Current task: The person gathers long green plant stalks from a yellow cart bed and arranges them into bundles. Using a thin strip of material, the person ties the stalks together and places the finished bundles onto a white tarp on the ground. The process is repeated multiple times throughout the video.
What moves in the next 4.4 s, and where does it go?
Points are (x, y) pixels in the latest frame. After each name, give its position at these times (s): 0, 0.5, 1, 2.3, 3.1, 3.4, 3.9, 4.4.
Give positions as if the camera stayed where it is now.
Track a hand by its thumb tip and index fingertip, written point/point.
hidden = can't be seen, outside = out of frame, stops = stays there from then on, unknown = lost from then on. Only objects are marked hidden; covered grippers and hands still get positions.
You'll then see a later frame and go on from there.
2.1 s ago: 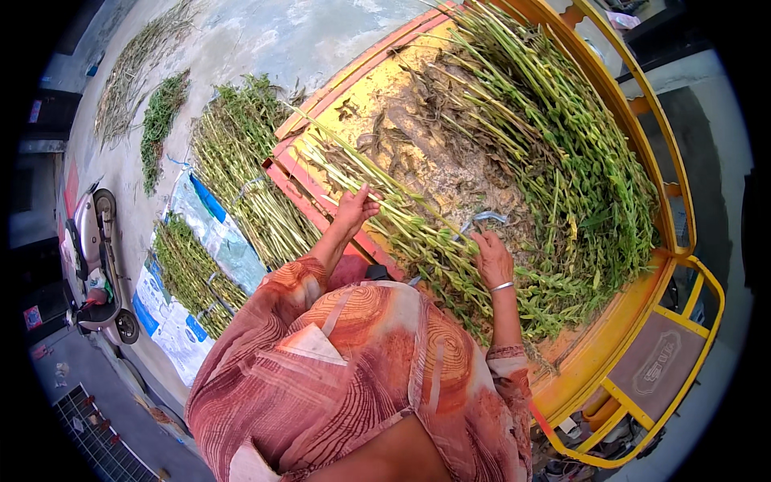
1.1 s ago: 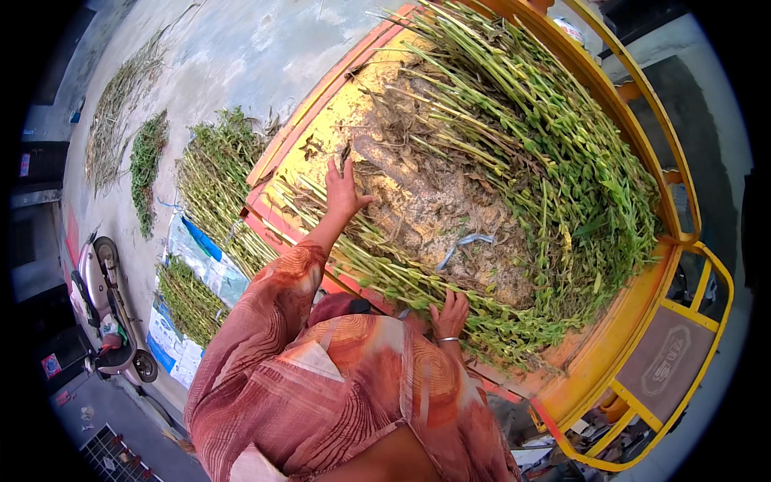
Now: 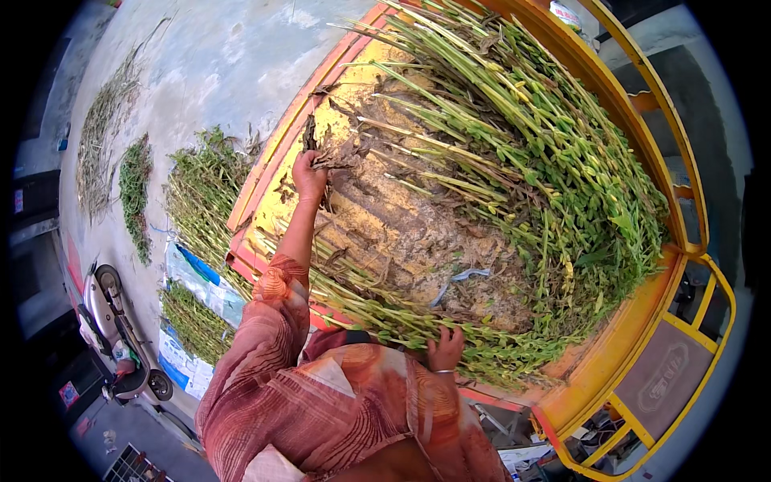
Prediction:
clump of dry brown leaves: (325, 153) (214, 2) hidden hidden hidden hidden hidden hidden
bunch of green and brown stalks: hidden hidden hidden (513, 213) (507, 213) (500, 263) (461, 321) (471, 360)
left hand: (321, 162)/(319, 157) (228, 42)/(199, 23) (349, 296)/(348, 285) (444, 323)/(450, 315) (404, 336)/(405, 324) (385, 336)/(383, 325) (405, 253)/(415, 222) (415, 329)/(440, 289)
right hand: (429, 340)/(442, 327) (453, 329)/(467, 318) (587, 190)/(616, 149) (520, 283)/(526, 277) (511, 247)/(525, 234) (516, 289)/(521, 287) (487, 338)/(489, 331) (504, 359)/(504, 349)

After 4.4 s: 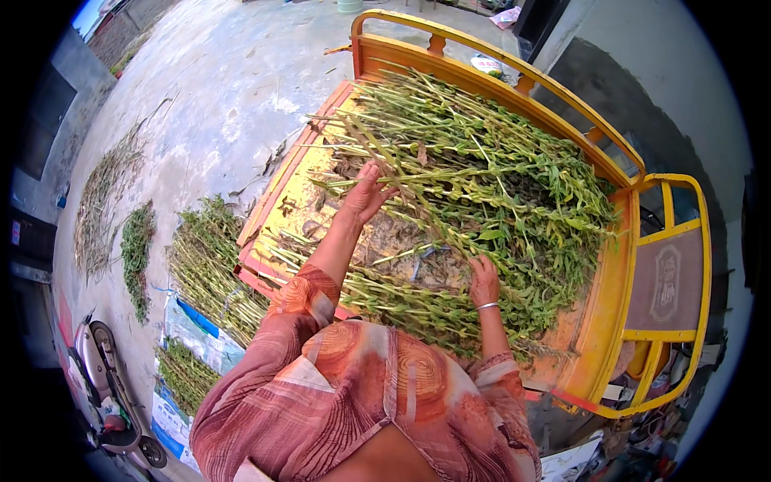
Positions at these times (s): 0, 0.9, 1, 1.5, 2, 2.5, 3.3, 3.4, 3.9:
bunch of green and brown stalks: (422, 211) (426, 238) (410, 252) (387, 284) (378, 295) (397, 278) hidden hidden hidden
green stalk with seed pods: hidden hidden hidden (435, 225) (435, 225) (435, 225) (422, 226) (413, 227) (408, 269)
left hand: (370, 167)/(383, 160) (369, 222)/(372, 227) (341, 229)/(349, 237) (303, 247)/(313, 257) (307, 253)/(318, 262) (368, 287)/(355, 254) (376, 290)/(380, 282) (376, 290)/(377, 283) (379, 302)/(380, 291)
right hand: (477, 273)/(471, 259) (460, 252)/(481, 225) (451, 259)/(471, 247) (428, 317)/(444, 299) (439, 328)/(451, 301) (430, 305)/(438, 290) (443, 232)/(447, 222) (445, 236)/(447, 227) (449, 276)/(448, 267)

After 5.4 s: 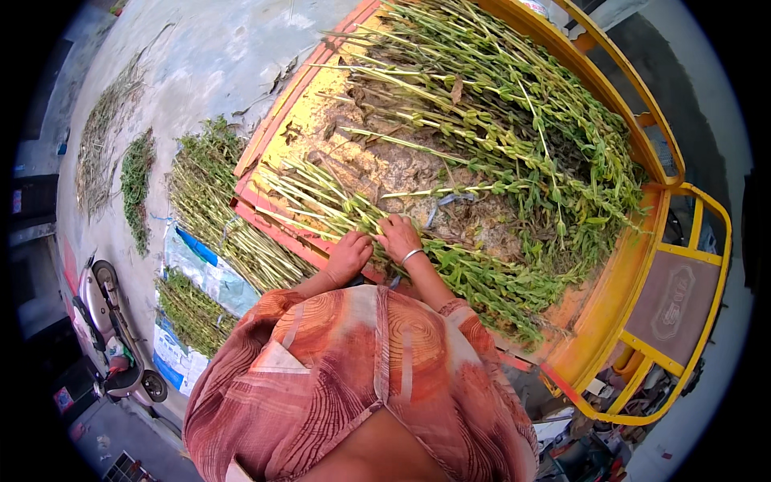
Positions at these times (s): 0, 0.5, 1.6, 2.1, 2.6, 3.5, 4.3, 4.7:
thin green stalk with pods: (464, 189) (464, 189) (469, 180) (480, 184) (487, 221) (469, 273) (412, 249) hidden
bunch of long yellow-green stalks: hidden hidden hidden hidden hidden (496, 152) (496, 152) (464, 145)
left hand: (368, 255)/(370, 247) (370, 242)/(384, 224) (372, 231)/(389, 208) (429, 215)/(419, 192) (434, 200)/(443, 206) (319, 240)/(342, 247) (366, 246)/(368, 219) (365, 216)/(361, 202)
right hand: (378, 237)/(381, 223) (409, 258)/(417, 244) (457, 192)/(471, 171) (466, 194)/(480, 184) (490, 223)/(488, 217) (543, 256)/(528, 234) (463, 276)/(459, 286) (487, 160)/(501, 135)

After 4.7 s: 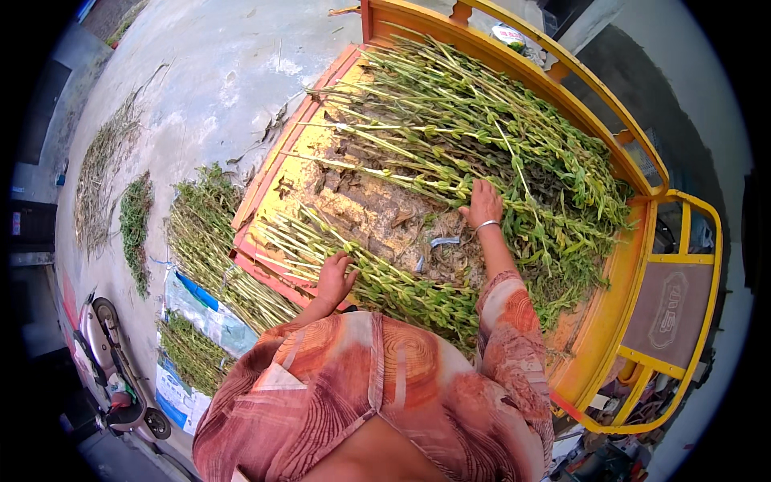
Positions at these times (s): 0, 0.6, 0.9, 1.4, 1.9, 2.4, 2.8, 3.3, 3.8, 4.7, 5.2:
bunch of long yellow-green stalks: (446, 190) (442, 229) (437, 245) (433, 246) (441, 229) (453, 218) (462, 219) (459, 213) (428, 231) (446, 271) (429, 280)
withered brown leaves: hidden hidden hidden (219, 208) (284, 218) (298, 187) (344, 191) (244, 204) (133, 292) hidden hidden
left hand: (356, 271)/(351, 258) (320, 197)/(335, 195) (300, 214)/(308, 204) (219, 201)/(234, 202) (303, 243)/(308, 191) (307, 187)/(313, 186) (368, 204)/(367, 193) (252, 189)/(255, 207) (277, 281)/(259, 267) (362, 283)/(371, 271) (363, 281)/(359, 277)
right hand: (466, 208)/(477, 183) (478, 246)/(480, 226) (482, 272)/(488, 250) (483, 277)/(489, 258) (496, 271)/(502, 250) (508, 255)/(512, 236) (504, 260)/(513, 243) (510, 267)/(525, 249) (485, 277)/(494, 261) (467, 294)/(471, 288) (492, 303)/(507, 281)

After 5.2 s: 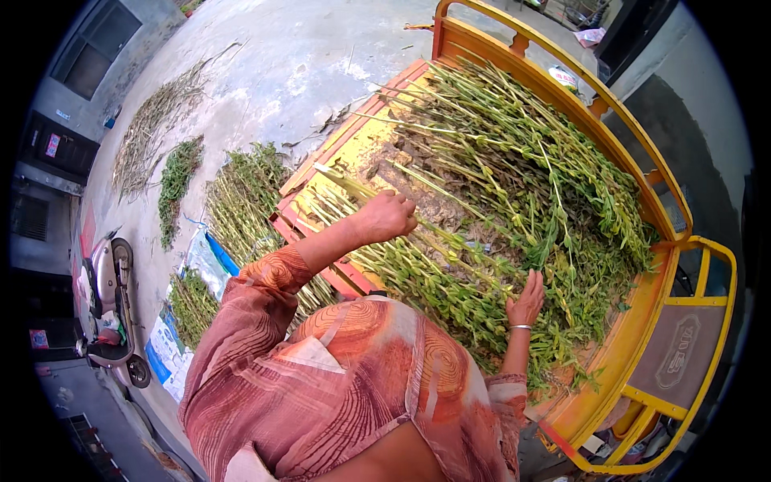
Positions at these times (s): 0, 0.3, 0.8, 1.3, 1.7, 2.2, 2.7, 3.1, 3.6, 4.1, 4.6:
bunch of long yellow-green stalks: (458, 255) (459, 263) (428, 270) (446, 272) hidden hidden hidden hidden hidden hidden hidden
pair of green stalks: (464, 207) (464, 207) (464, 207) (464, 207) (482, 212) (469, 235) (429, 256) (434, 268) hidden hidden hidden
left hand: (402, 227)/(399, 222) (389, 245)/(406, 229) (374, 232)/(384, 220) (411, 257)/(428, 243) (415, 252)/(434, 238) (410, 260)/(427, 245) (408, 280)/(428, 268) (407, 274)/(428, 260) (410, 269)/(430, 256) (402, 281)/(432, 253) (418, 278)/(433, 249)
right hand: (513, 294)/(530, 271) (526, 298)/(526, 281) (467, 314)/(479, 298) (459, 306)/(471, 280) (502, 235)/(513, 219) (494, 269)/(500, 256) (456, 299)/(462, 285) (447, 301)/(462, 281) (481, 241)/(471, 249) (457, 381)/(464, 373) (548, 168)/(568, 143)

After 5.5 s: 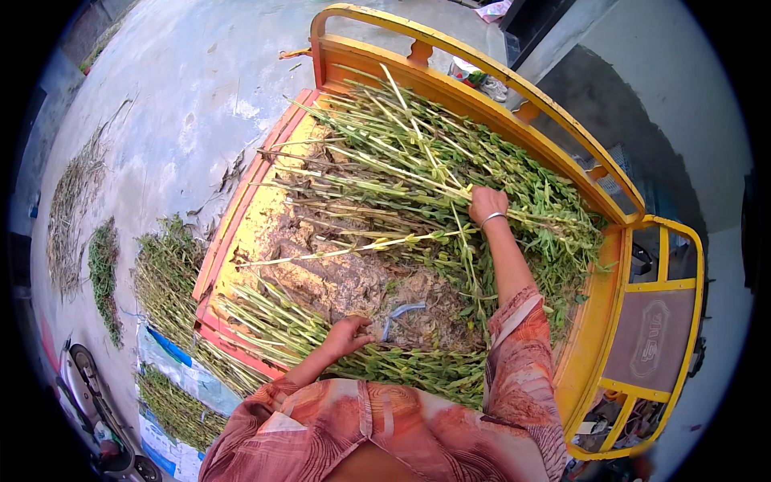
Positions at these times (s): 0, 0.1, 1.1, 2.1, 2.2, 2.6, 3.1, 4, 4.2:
bunch of green podded stalks: (452, 190) (440, 201) (405, 330) (363, 344) (363, 341) (363, 331) (383, 331) hidden hidden
few pale stalks with pods: (416, 239) (413, 251) (413, 283) (394, 274) (377, 281) (375, 294) (356, 309) (351, 324) (351, 338)
left hand: (372, 339)/(370, 324) (375, 327)/(373, 310) (366, 354)/(379, 349) (303, 342)/(314, 351) (304, 337)/(313, 346) (304, 323)/(313, 328) (302, 316)/(318, 301) (285, 313)/(294, 307) (263, 341)/(278, 341)
right hand: (476, 205)/(479, 200) (470, 218)/(473, 211) (434, 367)/(441, 359) (401, 264)/(407, 252) (398, 276)/(394, 264) (394, 291)/(386, 275) (385, 336)/(371, 322) (392, 328)/(398, 320) (395, 358)/(403, 345)

